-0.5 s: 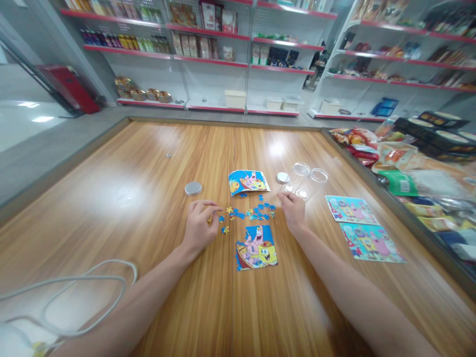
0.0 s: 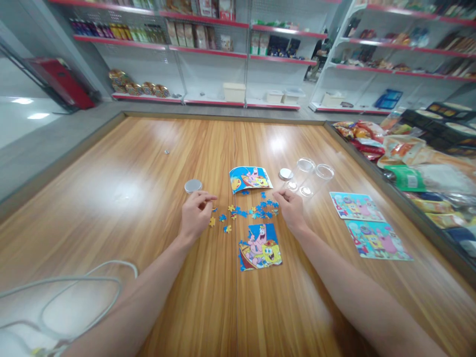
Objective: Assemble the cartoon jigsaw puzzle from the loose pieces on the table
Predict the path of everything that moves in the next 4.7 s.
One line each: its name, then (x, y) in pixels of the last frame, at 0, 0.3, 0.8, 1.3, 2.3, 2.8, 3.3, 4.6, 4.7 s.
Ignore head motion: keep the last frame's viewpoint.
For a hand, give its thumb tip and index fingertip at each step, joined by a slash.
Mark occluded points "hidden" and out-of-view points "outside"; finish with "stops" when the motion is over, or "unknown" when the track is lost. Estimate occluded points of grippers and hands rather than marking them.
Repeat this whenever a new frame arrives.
small blue jigsaw piece: (244, 214) (244, 214) (244, 214) (244, 214) (244, 219) (243, 226) (244, 228) (243, 223) (242, 222)
left hand: (210, 201)/(216, 199) (212, 199)/(217, 198) (223, 205)/(227, 203) (237, 220)/(243, 212) (241, 220)/(244, 218) (244, 228)/(242, 226) (243, 230)/(243, 226) (239, 222)/(242, 221) (239, 221)/(243, 220)
right hand: (275, 194)/(274, 198) (276, 195)/(273, 198) (270, 199)/(269, 204) (268, 202)/(267, 206) (268, 202)/(267, 206) (267, 203)/(266, 206) (255, 227)/(251, 216) (257, 222)/(254, 218) (259, 216)/(257, 216)

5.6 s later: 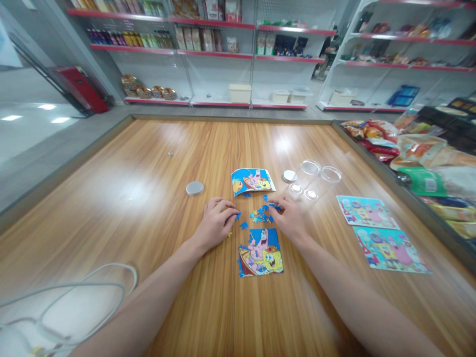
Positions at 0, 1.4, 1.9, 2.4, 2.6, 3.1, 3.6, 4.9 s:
small blue jigsaw piece: (244, 225) (250, 231) (249, 234) (244, 235) (246, 234) (246, 233) (245, 232) hidden
left hand: (235, 215)/(239, 215) (241, 233)/(251, 231) (245, 242)/(250, 237) (245, 239)/(247, 228) (245, 236)/(245, 230) (246, 236)/(243, 230) (242, 234)/(247, 230) (250, 254)/(258, 241)
right hand: (271, 208)/(267, 202) (268, 212)/(262, 204) (260, 220)/(258, 221) (259, 230)/(252, 226) (258, 233)/(253, 229) (259, 228)/(255, 224) (281, 201)/(277, 201) (272, 208)/(273, 207)

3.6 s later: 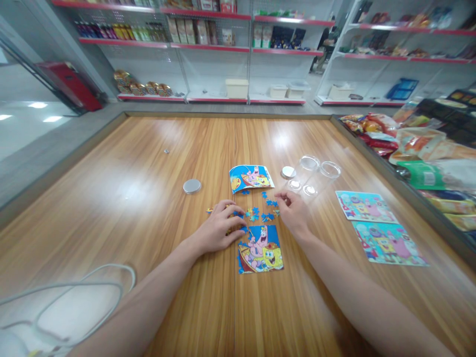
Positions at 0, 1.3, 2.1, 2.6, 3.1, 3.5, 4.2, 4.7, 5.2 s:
small blue jigsaw piece: (274, 203) (275, 204) (264, 221) (254, 226) stops
left hand: (242, 231)/(247, 227) (250, 251)/(258, 238) (244, 232)/(245, 226) (245, 231)/(245, 227) (237, 227)/(246, 227) (239, 230)/(248, 224) (243, 229)/(245, 226) (239, 228)/(246, 226) (241, 232)/(242, 227)
right hand: (280, 198)/(276, 197) (271, 204)/(272, 203) (265, 220)/(276, 229) (259, 227)/(268, 232) (258, 230)/(265, 237) stops

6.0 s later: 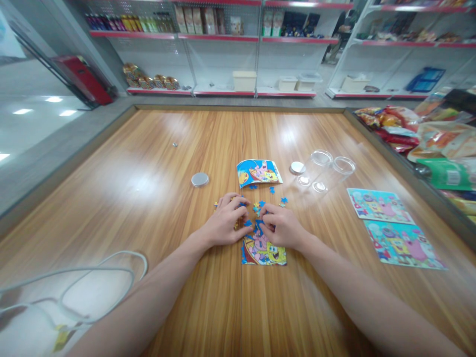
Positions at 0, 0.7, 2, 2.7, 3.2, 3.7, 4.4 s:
left hand: (250, 227)/(246, 222) (243, 220)/(248, 217) unknown
right hand: (265, 226)/(273, 232) (295, 194)/(303, 207) (295, 192)/(304, 204) (294, 193)/(303, 205) stops

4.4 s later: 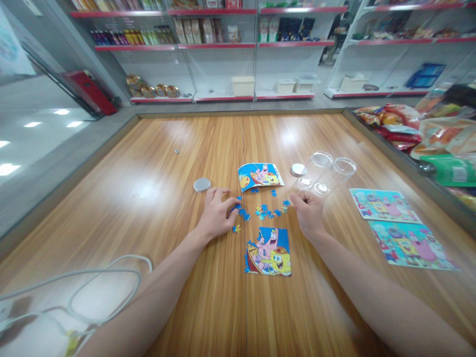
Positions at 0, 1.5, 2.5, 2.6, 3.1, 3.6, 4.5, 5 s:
small blue jigsaw piece: (246, 216) (249, 219) (256, 230) stops
left hand: (236, 210)/(238, 204) (240, 218)/(241, 217) (253, 228)/(259, 229) (253, 228)/(258, 224) (253, 233)/(251, 227) (250, 231)/(251, 229) (255, 235)/(253, 229) (257, 235)/(255, 228)
right hand: (293, 196)/(303, 208) (291, 197)/(302, 209) (288, 199)/(300, 211) (288, 199)/(299, 211) (274, 216)/(290, 224) (271, 227)/(285, 231) (269, 230)/(281, 232) (270, 231)/(281, 233)

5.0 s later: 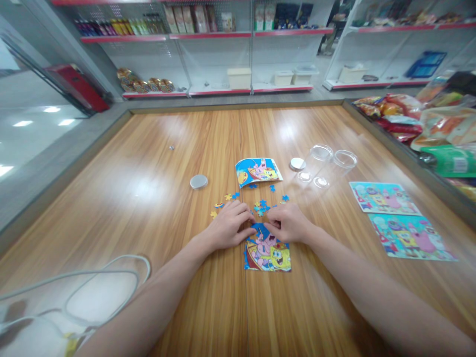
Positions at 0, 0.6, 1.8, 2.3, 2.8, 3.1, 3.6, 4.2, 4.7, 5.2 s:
small blue jigsaw piece: (256, 227) (260, 227) (257, 227) (255, 227) (250, 214) (253, 223) stops
left hand: (256, 231)/(254, 224) (250, 231)/(258, 229) (255, 230)/(254, 224) (256, 229)/(252, 225) (248, 216)/(242, 220) (251, 225)/(247, 227) (205, 185)/(211, 187) (215, 189)/(219, 191) (218, 189)/(221, 192) (238, 207)/(239, 208)
right hand: (270, 226)/(280, 228) (269, 226)/(280, 228) (266, 229)/(279, 229) (264, 230)/(277, 229) (271, 216)/(286, 223) (285, 197)/(298, 210) (288, 194)/(300, 208) (288, 193)/(301, 206) (295, 189)/(305, 201) (296, 187)/(306, 200)

